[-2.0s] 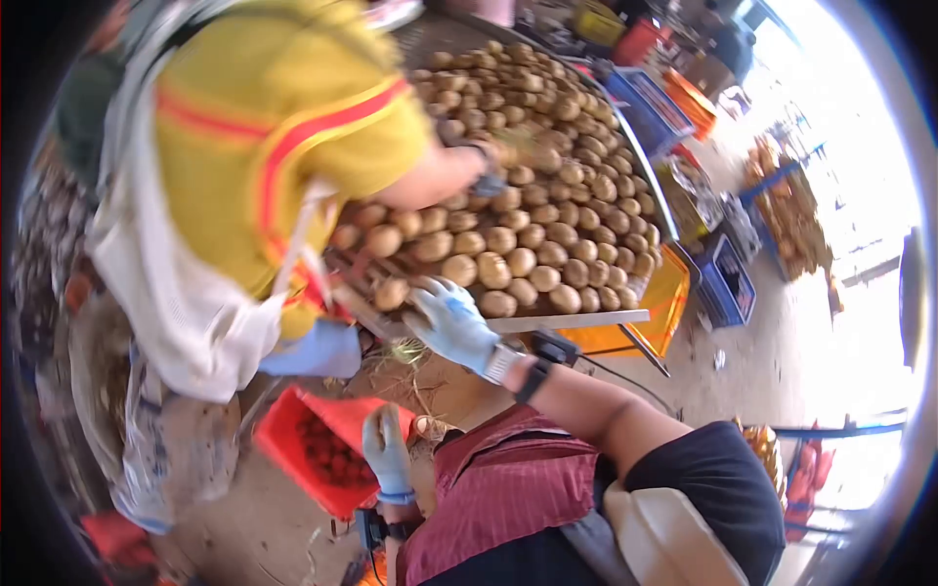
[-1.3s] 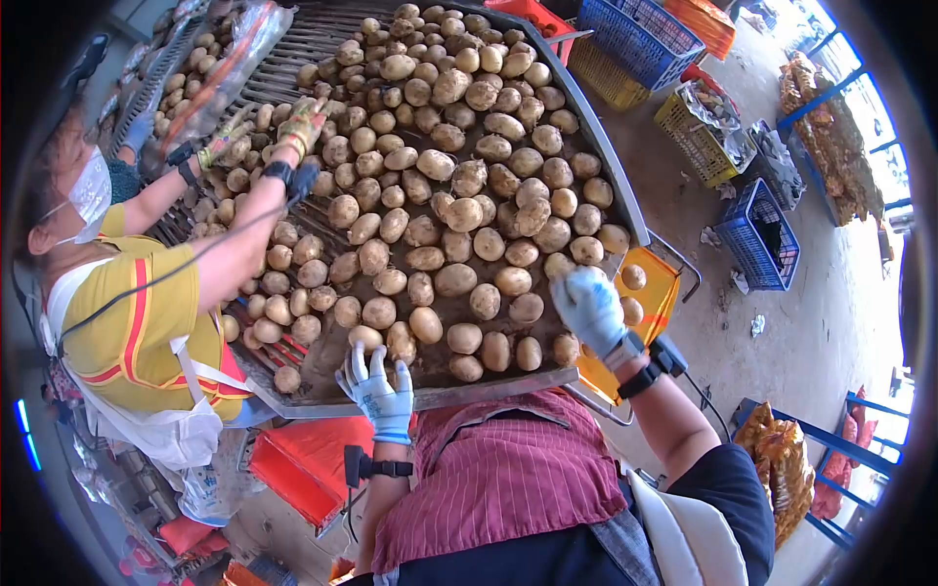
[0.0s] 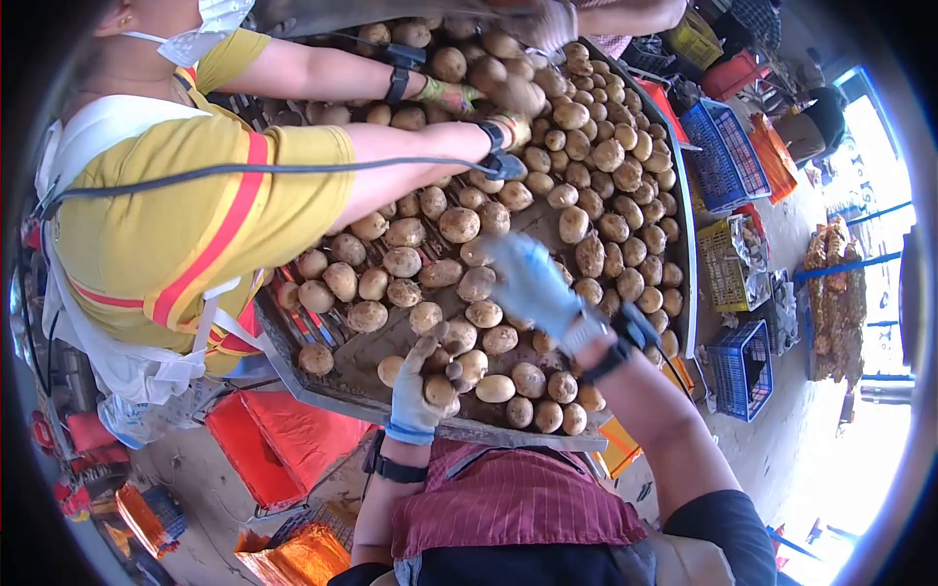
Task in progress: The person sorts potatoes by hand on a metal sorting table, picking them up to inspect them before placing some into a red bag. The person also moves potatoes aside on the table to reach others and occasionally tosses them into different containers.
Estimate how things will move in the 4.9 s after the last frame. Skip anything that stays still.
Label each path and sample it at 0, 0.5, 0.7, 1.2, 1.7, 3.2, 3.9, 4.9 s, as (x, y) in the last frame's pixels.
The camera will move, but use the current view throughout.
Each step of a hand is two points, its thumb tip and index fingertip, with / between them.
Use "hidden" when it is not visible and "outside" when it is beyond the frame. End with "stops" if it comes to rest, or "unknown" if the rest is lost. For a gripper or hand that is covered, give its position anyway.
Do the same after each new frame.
round brown potato: (438, 390) (416, 384) (414, 372) (410, 386) (402, 370) hidden hidden hidden
round tan potato: hidden hidden (437, 325) (435, 362) (432, 353) hidden hidden hidden
left hand: (415, 339)/(441, 327) (391, 348)/(425, 334) (379, 342)/(412, 318) (377, 351)/(410, 326) (368, 343)/(399, 312) (277, 422)/(269, 414) (403, 384)/(396, 368) (448, 389)/(430, 353)
right hand: (480, 285)/(475, 250) (468, 212)/(473, 195) (460, 302)/(470, 268) (540, 214)/(549, 188) (539, 228)/(544, 208) (625, 326)/(634, 327) (629, 318)/(642, 301) (536, 397)/(545, 353)

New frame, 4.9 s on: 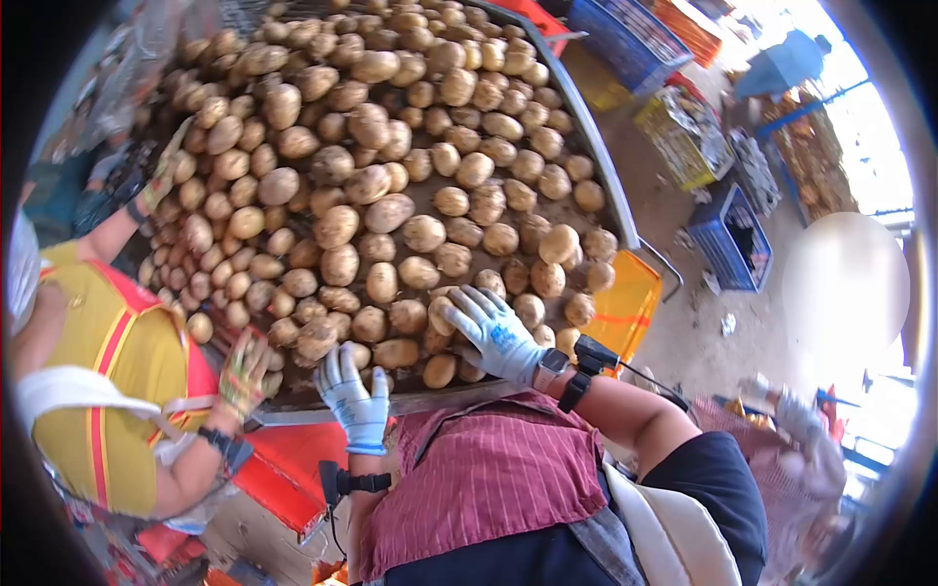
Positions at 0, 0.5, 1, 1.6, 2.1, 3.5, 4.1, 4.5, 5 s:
large tan potato: hidden hidden hidden hidden hidden (386, 227) (299, 290) (312, 310) (312, 300)
left hand: (379, 370)/(348, 344) (436, 368)/(426, 341) (404, 370)/(393, 350) (403, 370)/(394, 355) (407, 369)/(397, 355) (346, 322)/(348, 298) (272, 302)/(290, 272) (271, 310)/(287, 280) (298, 288)/(303, 278)
right hand: (461, 350)/(445, 305) (434, 207)/(434, 198) (468, 302)/(465, 265) (392, 249)/(402, 210) (465, 296)/(465, 267) (403, 219)/(382, 200) (270, 306)/(275, 288) (309, 238)/(302, 249) (328, 247)/(325, 241)

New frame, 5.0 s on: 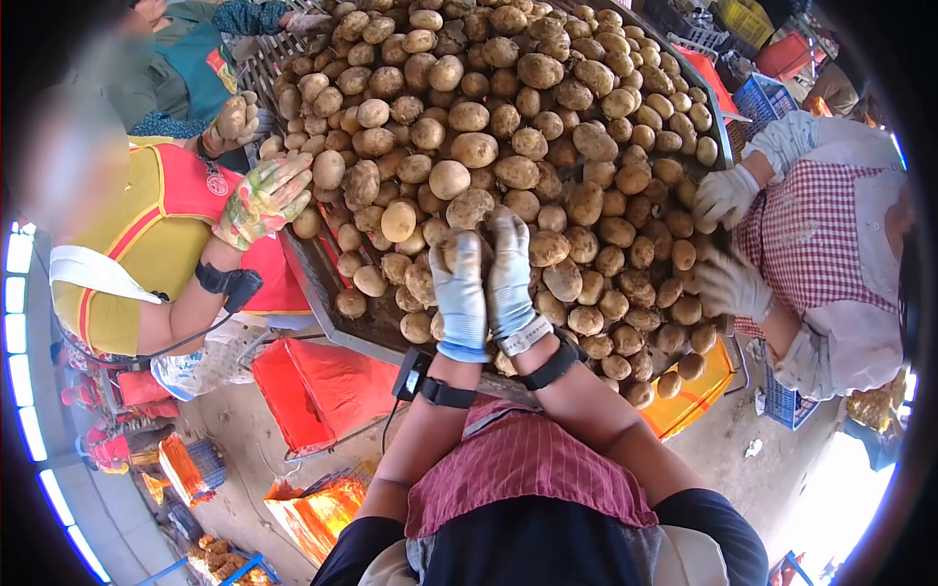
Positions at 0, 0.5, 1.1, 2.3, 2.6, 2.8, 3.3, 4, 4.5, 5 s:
large tan potato: (460, 255) (464, 256) (474, 207) hidden hidden hidden hidden hidden hidden hidden
dark rotten potato: hidden hidden (551, 234) (403, 468) (365, 373) hidden hidden hidden hidden hidden
dirt-speckled potato: hidden hidden hidden (450, 326) (450, 326) (450, 326) (383, 351) hidden hidden hidden
left hand: (458, 238)/(458, 231) (463, 240)/(461, 239) (442, 202)/(468, 194) (382, 461)/(388, 454) (345, 393)/(358, 389) (337, 374)/(348, 365) (344, 342)/(364, 323) (225, 416)/(233, 396) (371, 336)/(374, 324) (386, 338)/(390, 326)
right hand: (500, 214)/(493, 208) (471, 221)/(468, 223) (575, 202)/(548, 212) (528, 268)/(526, 241) (515, 258)/(535, 224) (523, 266)/(538, 226) (514, 329)/(508, 298) (495, 338)/(490, 303) (598, 336)/(607, 302) (617, 172)/(624, 158)

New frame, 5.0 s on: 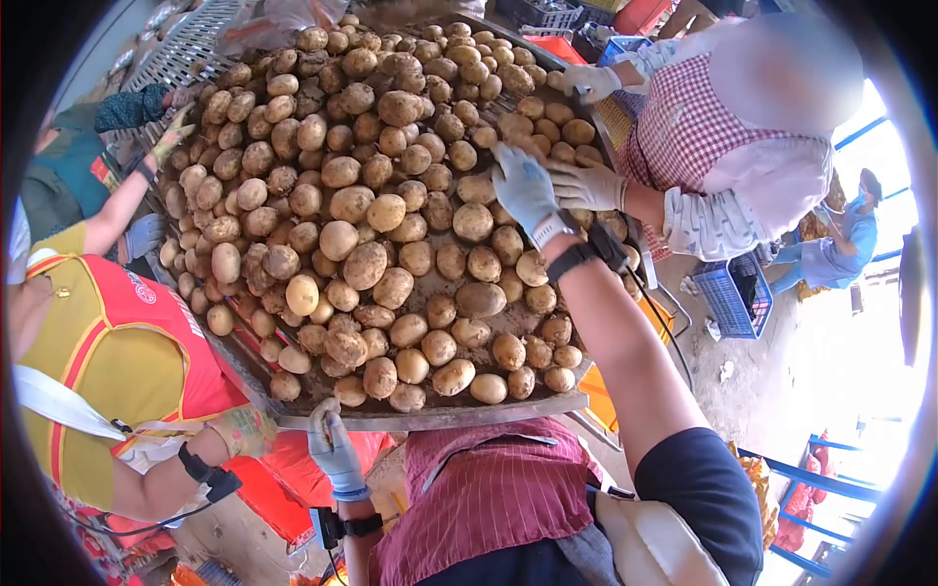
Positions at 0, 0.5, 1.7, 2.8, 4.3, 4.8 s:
small brown potato: hidden hidden hidden hidden (253, 406) (249, 501)
small tan potato: hidden hidden hidden hidden (280, 417) (270, 509)
left hand: (330, 415)/(329, 402) (344, 395)/(337, 382) (486, 339)/(485, 323) (260, 504)/(261, 502) (241, 428)/(252, 390) (237, 511)/(244, 492)
right hand: (490, 174)/(493, 158) (477, 197)/(483, 183) (531, 352)/(528, 319) (351, 292)/(343, 265) (241, 382)/(228, 362) (435, 222)/(441, 212)

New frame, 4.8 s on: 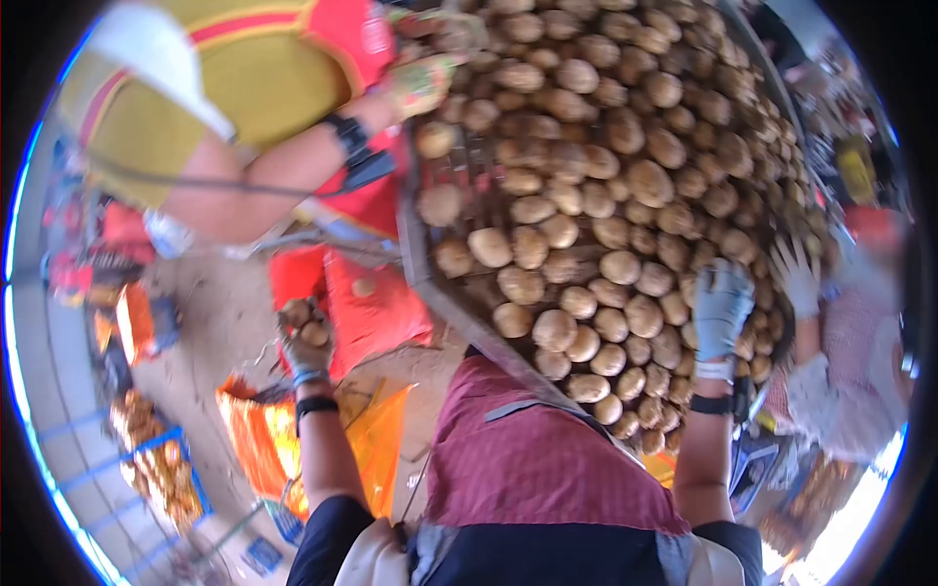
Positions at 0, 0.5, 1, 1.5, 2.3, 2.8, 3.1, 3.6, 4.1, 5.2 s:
brown potato: hidden hidden hidden hidden hidden hidden (642, 235) (612, 303) (171, 308) hidden
left hand: (276, 314)/(299, 299) (453, 257)/(435, 228) (471, 236)/(461, 210) (458, 255)/(446, 228) (477, 282)/(475, 265) (408, 418)/(403, 408) (394, 455)/(392, 448) (393, 458)/(392, 452) (369, 438)/(366, 430) (308, 408)/(299, 394)
right hand: (706, 269)/(714, 266) (501, 262)/(505, 225) (654, 330)/(658, 338) (591, 244)/(607, 205) (568, 287)/(554, 265) (605, 304)/(609, 288) (615, 250)/(646, 218) (591, 288)/(594, 269) (232, 323)/(232, 317) (570, 293)/(578, 287)

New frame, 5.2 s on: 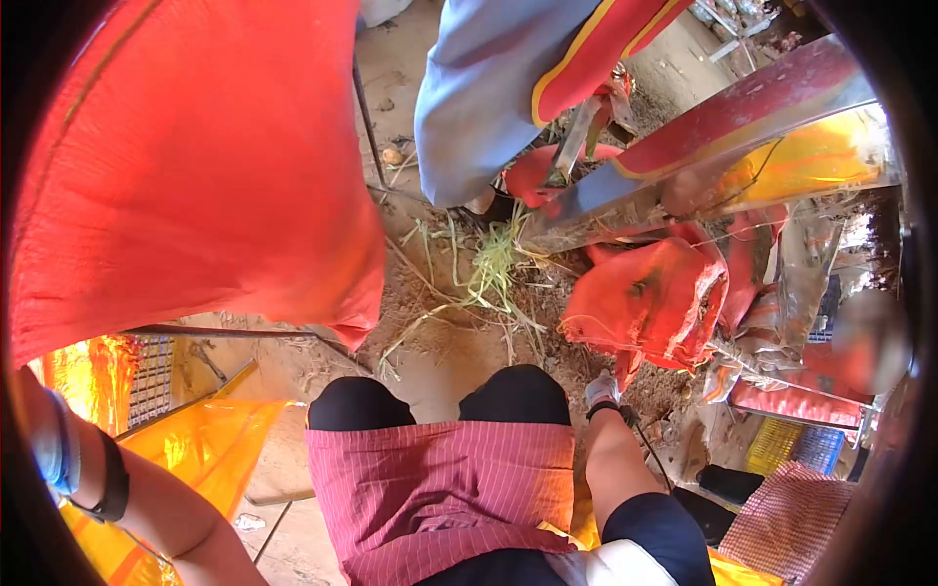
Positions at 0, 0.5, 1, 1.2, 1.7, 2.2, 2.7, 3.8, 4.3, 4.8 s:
smooth pale potato: hidden hidden (552, 339) (595, 434) hidden hidden hidden hidden hidden hidden
small dirty potato: hidden hidden (546, 306) (577, 359) hidden hidden hidden hidden hidden hidden
right hand: (592, 374)/(602, 370) (520, 255)/(531, 246) (553, 312)/(547, 303) (628, 388)/(560, 347) unknown

